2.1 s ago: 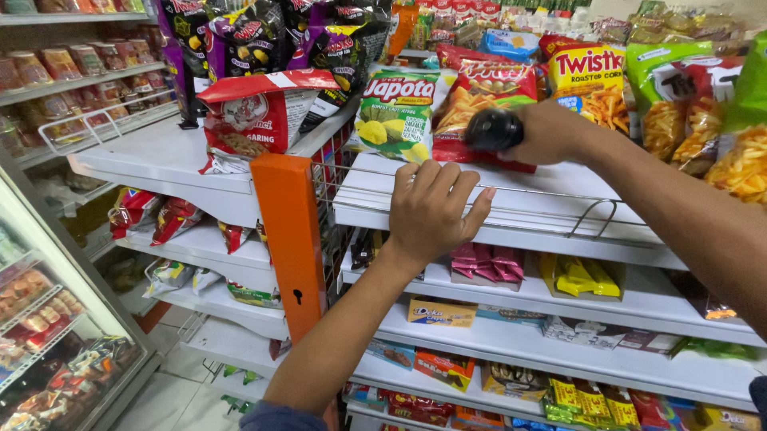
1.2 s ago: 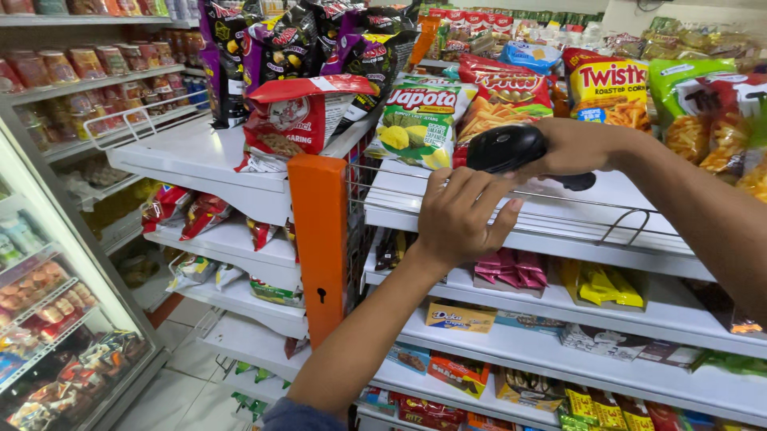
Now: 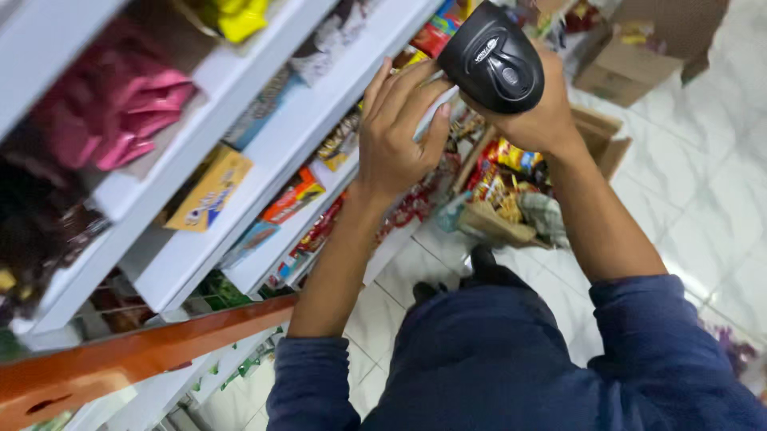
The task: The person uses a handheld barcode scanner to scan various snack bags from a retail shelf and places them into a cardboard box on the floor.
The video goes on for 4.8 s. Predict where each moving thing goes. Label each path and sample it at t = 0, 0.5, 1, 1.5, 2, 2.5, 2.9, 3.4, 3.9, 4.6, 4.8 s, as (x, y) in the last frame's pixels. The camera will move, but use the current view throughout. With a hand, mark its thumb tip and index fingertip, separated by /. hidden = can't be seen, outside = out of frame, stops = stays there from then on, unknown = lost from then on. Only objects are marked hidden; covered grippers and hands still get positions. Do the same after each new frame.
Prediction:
black handheld barcode scanner: (494, 62) (545, 200) (533, 235) (602, 205) (597, 213) (674, 173) (596, 163) (576, 156) (539, 188) (602, 158) (601, 159)
dark red French Fries snack bag with green back: (500, 192) (500, 192) (500, 192) (500, 192) (507, 195) (555, 186) (545, 165) (524, 181) (502, 165) (537, 176) (539, 176)
white and green checkered cloth: (543, 217) (543, 217) (609, 253) (607, 211) (599, 217) (636, 166) (588, 170) (575, 172) (544, 159) (586, 229) (582, 128)
left hand: (441, 107)/(444, 84) (524, 222)/(520, 210) (516, 244)/(511, 237) (546, 217)/(551, 192) (529, 221)/(533, 212) (555, 184)/(552, 174) (523, 166)/(537, 174) (526, 227)/(502, 186) (506, 193)/(484, 153) (524, 209)/(494, 160) (526, 199)/(490, 153)
right hand: (463, 96)/(475, 64) (537, 220)/(542, 204) (549, 249)/(548, 238) (595, 221)/(593, 214) (588, 227)/(586, 221) (648, 188)/(652, 170) (577, 183)/(582, 162) (558, 173)/(561, 164) (531, 206)/(531, 183) (588, 172)/(575, 158) (585, 175)/(577, 157)

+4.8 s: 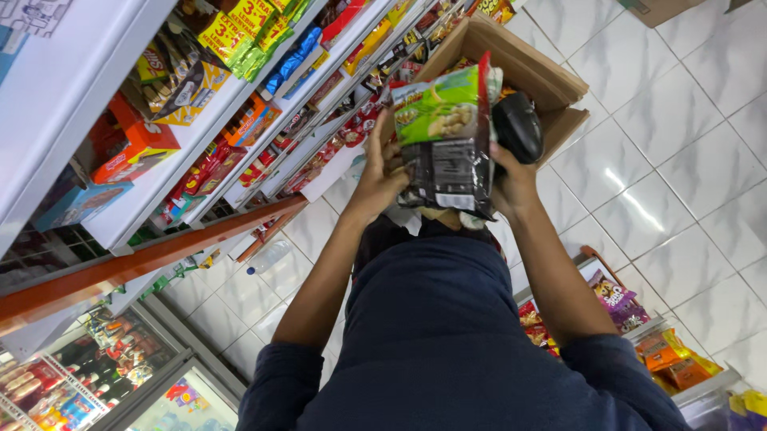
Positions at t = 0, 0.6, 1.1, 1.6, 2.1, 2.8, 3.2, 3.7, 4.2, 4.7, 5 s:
black handheld barcode scanner: (516, 127) (491, 132) (520, 158) (557, 152) (540, 135) (505, 163) (477, 155) (483, 66) outside outside outside
dark red French Fries snack bag with green back: (445, 141) (429, 134) (464, 143) (467, 135) (444, 116) (407, 101) (417, 87) (389, 96) (265, 114) (7, 57) outside
white and green checkered cloth: (493, 86) (485, 179) (562, 141) (563, 154) stops
left hand: (418, 175)/(385, 110) (397, 154)/(421, 139) (441, 166)/(448, 158) (458, 152)/(434, 134) (443, 151)/(401, 121) (422, 140)/(367, 115) (420, 144)/(376, 114) (370, 156)/(354, 118) (271, 171)/(244, 111) (105, 187)/(10, 125) outside
right hand: (490, 149)/(494, 118) (473, 156)/(483, 134) (514, 177)/(528, 149) (529, 176)/(544, 144) (504, 162)/(521, 136) (486, 188)/(493, 161) (446, 172)/(468, 144) (427, 115)/(451, 68) (332, 57)/outside (210, 52)/outside (59, 76)/outside

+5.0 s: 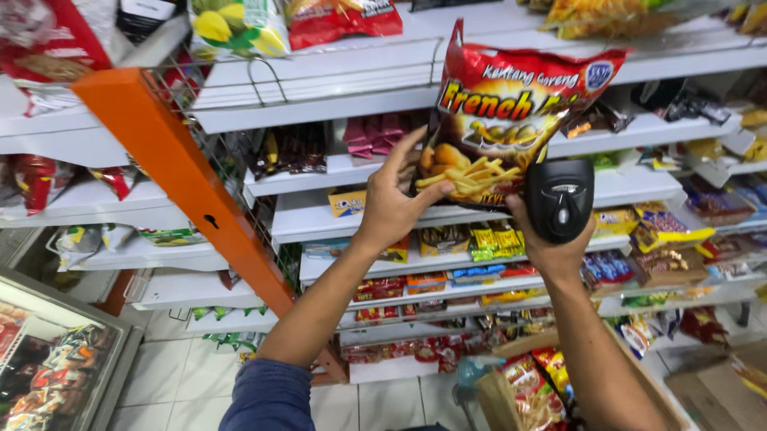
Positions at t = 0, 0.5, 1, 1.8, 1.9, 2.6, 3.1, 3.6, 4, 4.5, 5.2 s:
black handheld barcode scanner: (558, 200) (495, 37) (380, 16) (387, 55) (389, 54) (412, 55) (620, 186) (596, 420) outside outside outside
dark red French Fries snack bag with green back: (503, 120) outside outside outside outside outside hidden hidden hidden hidden hidden
white and green checkered cloth: outside outside outside outside outside outside outside outside outside (655, 411) (644, 421)
left hand: (453, 186)/(426, 130) (365, 79)/(372, 38) outside (389, 15)/(383, 3) (393, 11)/(380, 0) outside (553, 187)/(572, 162) (555, 394)/(559, 389) (538, 427)/(541, 422) (529, 415)/(531, 407) (556, 427)/(565, 414)
right hand: (514, 199)/(539, 182) (464, 57)/(487, 24) (403, 27)/(397, 3) (412, 35)/(398, 18) (413, 34)/(398, 17) (430, 27)/(427, 12) (585, 169)/(605, 157) (575, 410)/(582, 414) outside outside outside

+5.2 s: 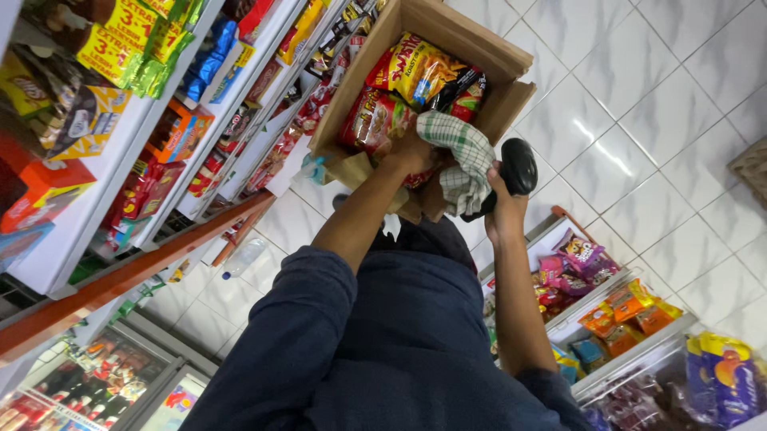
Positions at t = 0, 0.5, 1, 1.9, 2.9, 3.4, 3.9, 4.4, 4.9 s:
black handheld barcode scanner: (516, 168) (531, 162) (532, 161) (495, 156) (383, 141) (296, 171) (196, 285) (224, 222) (181, 283)
white and green checkered cloth: (463, 158) (478, 148) (480, 143) (441, 155) (348, 124) (244, 173) (126, 269) (211, 258) (151, 321)
yellow Twistko roasted corn bag: (419, 73) (420, 78) (428, 77) (401, 103) (374, 97) (331, 141) (243, 176) (251, 192) (236, 227)
left hand: (437, 154)/(440, 128) (435, 156)/(435, 140) (416, 125)/(421, 119) (389, 155)/(380, 160) (368, 198)/(348, 166) (290, 261)/(269, 236) (202, 306)/(169, 283) (142, 364)/(115, 311) (146, 317)/(165, 297)
right hand: (491, 174)/(503, 160) (506, 166)/(514, 154) (511, 164)/(513, 153) (470, 164)/(477, 149) (359, 168)/(372, 154) (270, 204)/(292, 164) (197, 302)/(178, 258) (215, 247)/(224, 238) (183, 314)/(183, 285)

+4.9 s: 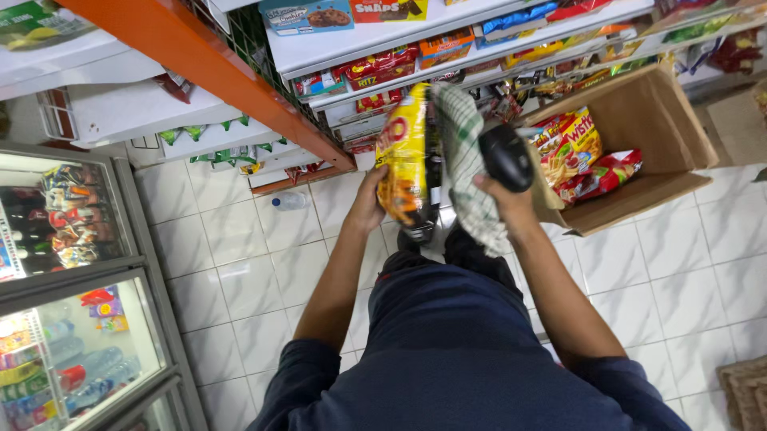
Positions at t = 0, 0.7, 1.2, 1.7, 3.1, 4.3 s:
black handheld barcode scanner: (506, 158) (547, 197) (634, 213) (591, 229) (501, 150) (578, 114)
white and green checkered cloth: (467, 168) (518, 214) (615, 205) (591, 220) (602, 229) (602, 229)
yellow Twistko roasted corn bag: (406, 158) (490, 172) (544, 171) (553, 189) (409, 127) (518, 65)
left hand: (384, 166)/(401, 163) (468, 174)/(491, 184) (520, 172)/(533, 181) (531, 188)/(541, 201) (403, 160)/(387, 132) (488, 188)/(461, 111)
right hand: (475, 182)/(486, 162) (524, 204)/(535, 192) (614, 223)/(632, 220) (582, 248)/(601, 238) (475, 166)/(483, 159) (510, 131)/(544, 94)

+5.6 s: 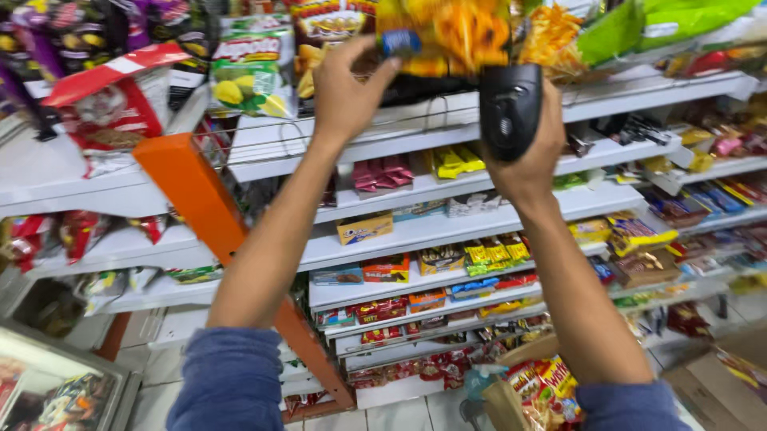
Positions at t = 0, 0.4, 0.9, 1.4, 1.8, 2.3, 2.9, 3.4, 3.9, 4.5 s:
black handheld barcode scanner: (509, 111) (518, 87) (512, 115) (506, 124) (506, 124) (581, 201) outside outside outside outside
yellow Twistko roasted corn bag: (443, 38) outside outside (482, 7) (472, 12) hidden hidden hidden hidden hidden
left hand: (396, 62)/(381, 41) (448, 15)/outside (459, 36)/(439, 6) (490, 98)/(492, 73) (501, 75)/(482, 78) (521, 215)/(535, 192) (496, 418)/(508, 404) outside outside outside
right hand: (484, 122)/(521, 80) (498, 110)/(524, 63) (495, 138)/(523, 87) (493, 144)/(515, 96) (494, 146)/(518, 96) (539, 201)/(553, 184) (524, 422)/(530, 423) outside outside outside

